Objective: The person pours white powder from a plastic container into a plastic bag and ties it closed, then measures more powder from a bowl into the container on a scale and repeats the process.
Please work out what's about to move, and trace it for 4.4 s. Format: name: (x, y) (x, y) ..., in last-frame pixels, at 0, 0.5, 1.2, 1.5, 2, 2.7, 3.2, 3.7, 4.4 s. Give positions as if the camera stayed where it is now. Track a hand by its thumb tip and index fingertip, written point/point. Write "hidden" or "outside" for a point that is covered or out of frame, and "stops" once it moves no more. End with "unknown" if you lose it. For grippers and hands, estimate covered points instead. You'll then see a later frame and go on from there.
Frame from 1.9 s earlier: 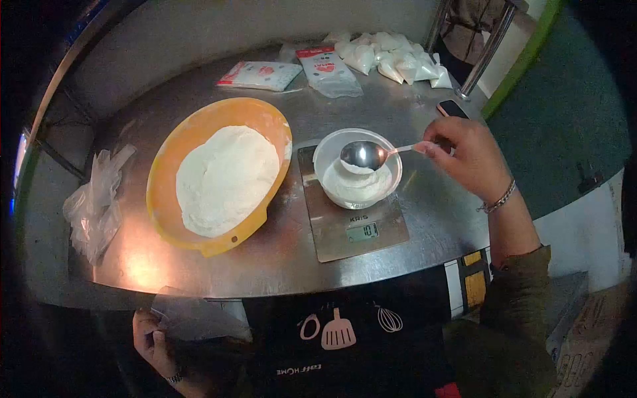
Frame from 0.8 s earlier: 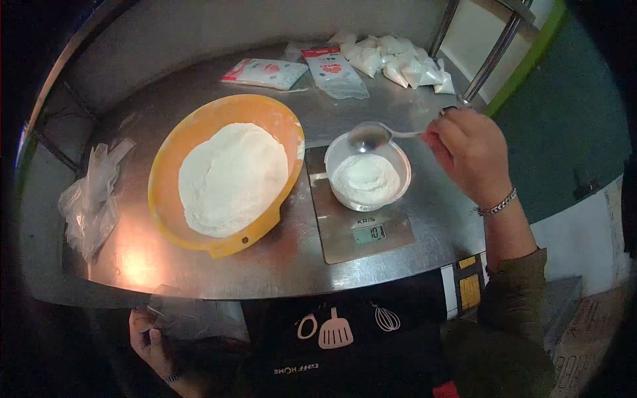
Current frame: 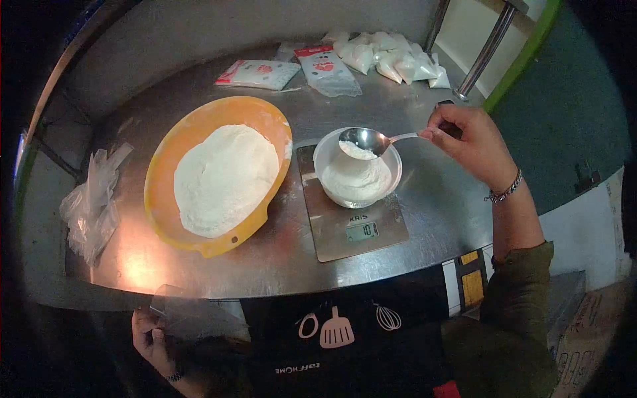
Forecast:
metal spoon: (386, 140) (380, 137) (344, 130) (387, 134) (394, 135) (357, 110) (396, 136) (390, 128) (386, 123)
left hand: (154, 327)/(158, 324) (153, 326)/(157, 324) (153, 330)/(157, 329) (158, 315)/(162, 317) (147, 278)/(154, 279) (145, 279)/(153, 282) stops
right hand: (424, 131)/(436, 133) (419, 126)/(430, 128) (390, 123)/(406, 124) (427, 132)/(438, 132) (428, 132)/(435, 139) (404, 92)/(423, 97) (427, 120)/(440, 119) (422, 115)/(437, 115) (421, 112)/(434, 116)

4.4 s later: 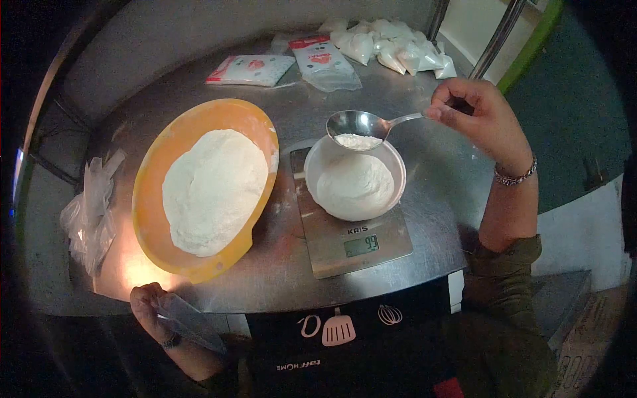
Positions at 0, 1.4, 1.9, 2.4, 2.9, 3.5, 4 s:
metal spoon: (386, 124) (382, 126) (383, 121) (384, 120) (385, 113) (386, 113) (324, 110)
right hand: (427, 112)/(443, 116) (429, 106)/(436, 112) (426, 109)/(436, 113) (428, 108)/(436, 113) (431, 105)/(438, 107) (431, 104)/(436, 107) (401, 109)/(398, 106)

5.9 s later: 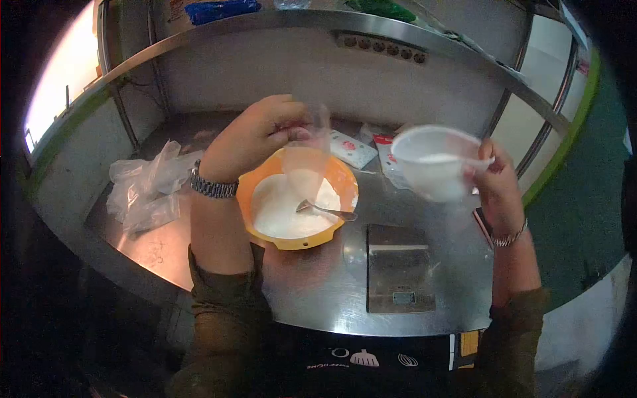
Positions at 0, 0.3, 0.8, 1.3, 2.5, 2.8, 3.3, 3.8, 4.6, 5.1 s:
clear plastic container: (439, 163) (385, 109) (350, 106) (326, 100) (276, 100) (251, 105) (237, 110) (204, 122) (408, 248) (369, 258)
clear plastic bag: (307, 154) (298, 178) (284, 186) (281, 179) (288, 175) (287, 175) (284, 174) (282, 170) (276, 163) (311, 178)
left hand: (305, 131)/(303, 122) (319, 145)/(321, 139) (320, 147)/(318, 139) (313, 138)/(312, 129) (303, 134)/(302, 128) (303, 133)/(302, 126) (299, 129)/(299, 121) (294, 127)/(294, 122) (292, 93)/(285, 89) (333, 110)/(322, 107)
right hand: (462, 167)/(484, 162) (413, 102)/(437, 98) (363, 104)/(380, 83) (341, 103)/(353, 72) (309, 99)/(311, 65) (307, 98)/(312, 68) (298, 95)/(298, 62) (288, 102)/(288, 62) (429, 274)/(444, 261) (417, 225)/(428, 162)

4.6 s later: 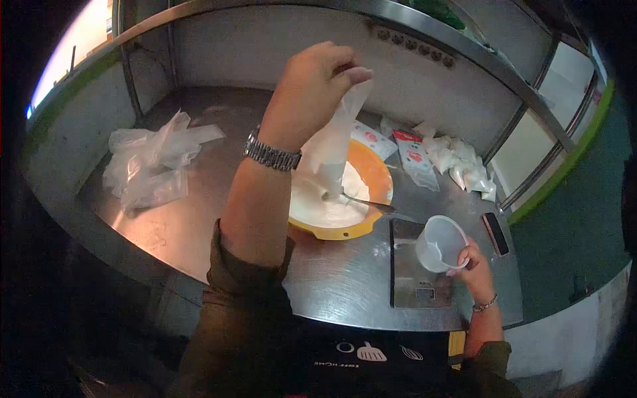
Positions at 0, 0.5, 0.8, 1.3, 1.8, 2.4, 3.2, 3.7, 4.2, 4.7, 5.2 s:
clear plastic bag: (331, 144) (370, 165) (360, 177) (374, 145) (381, 145) (384, 145) (320, 74) (338, 55) (364, 127) (381, 152) (440, 164)
left hand: (363, 74)/(353, 68) (405, 100)/(392, 94) (402, 108)/(388, 100) (388, 107)/(371, 102) (407, 109)/(411, 119) (400, 107)/(397, 108) (343, 68)/(356, 68) (365, 71)/(375, 86) (353, 141)/(341, 142) (389, 116)/(397, 83) (428, 142)/(454, 124)
right hand: (448, 271)/(464, 260) (462, 224)/(468, 166) (343, 143)/(344, 121) (386, 53)/(389, 85) (391, 11)/(391, 53) (392, 19)/(384, 59) (347, 95)/(352, 92) (372, 108)/(373, 109) (365, 163)/(368, 154) (399, 122)/(398, 128) (435, 99)/(434, 111)

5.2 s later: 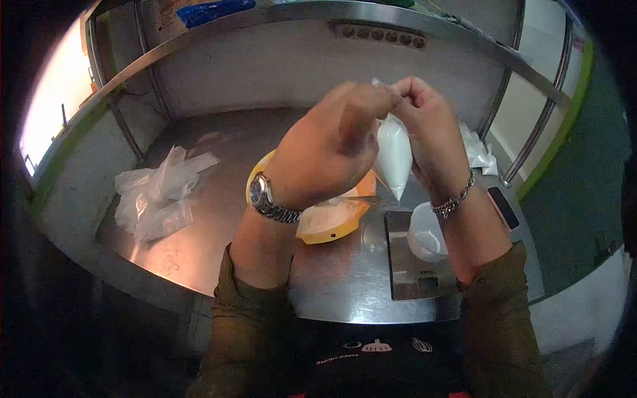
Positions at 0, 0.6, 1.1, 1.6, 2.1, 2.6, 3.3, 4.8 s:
clear plastic bag: (392, 151) (376, 160) (372, 155) (384, 146) (397, 161) (392, 172) (401, 168) (527, 246)
left hand: (373, 133)/(386, 108) (344, 97)/(336, 70) (350, 100)/(332, 72) (388, 111)/(352, 69) (401, 114)/(373, 82) (397, 116)/(381, 95) (399, 124)/(404, 113) (534, 208)/(531, 200)
right hand: (376, 87)/(381, 99) (374, 128)/(368, 111) (380, 125)/(376, 109) (399, 112)/(401, 98) (409, 115)/(410, 104) (409, 126)/(412, 114) (418, 139)/(434, 114) (536, 221)/(538, 217)

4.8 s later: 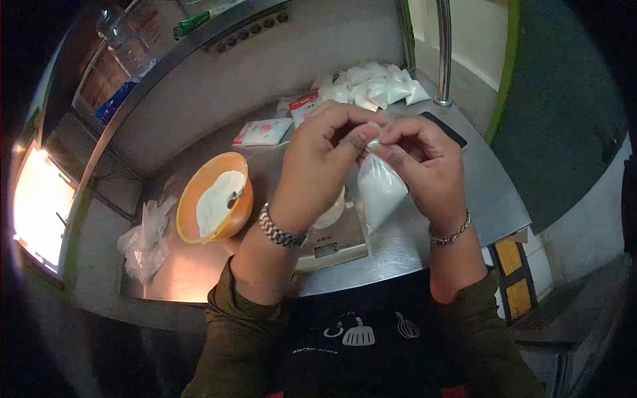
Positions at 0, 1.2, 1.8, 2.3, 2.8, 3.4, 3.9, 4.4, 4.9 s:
clear plastic bag: (379, 187) (393, 77) (312, 102) hidden hidden hidden hidden hidden hidden
clear plastic bag: hidden hidden hidden hidden hidden (313, 131) (270, 212) (241, 278) (246, 278)
left hand: (371, 129)/(368, 120) (243, 280)/(226, 273) (212, 272)/(208, 272) (211, 268)/(209, 272) (216, 267)/(213, 270) (213, 269)/(211, 272) (236, 275)/(243, 243) (242, 291)/(234, 294) (258, 292)/(246, 296)
right hand: (381, 146)/(383, 138) (372, 85)/(368, 69) (319, 130)/(311, 127) (324, 120)/(322, 119) (331, 145)/(328, 137) (313, 112)/(311, 105) (253, 112)/(247, 125) (277, 266)/(282, 245) (264, 298)/(252, 277)

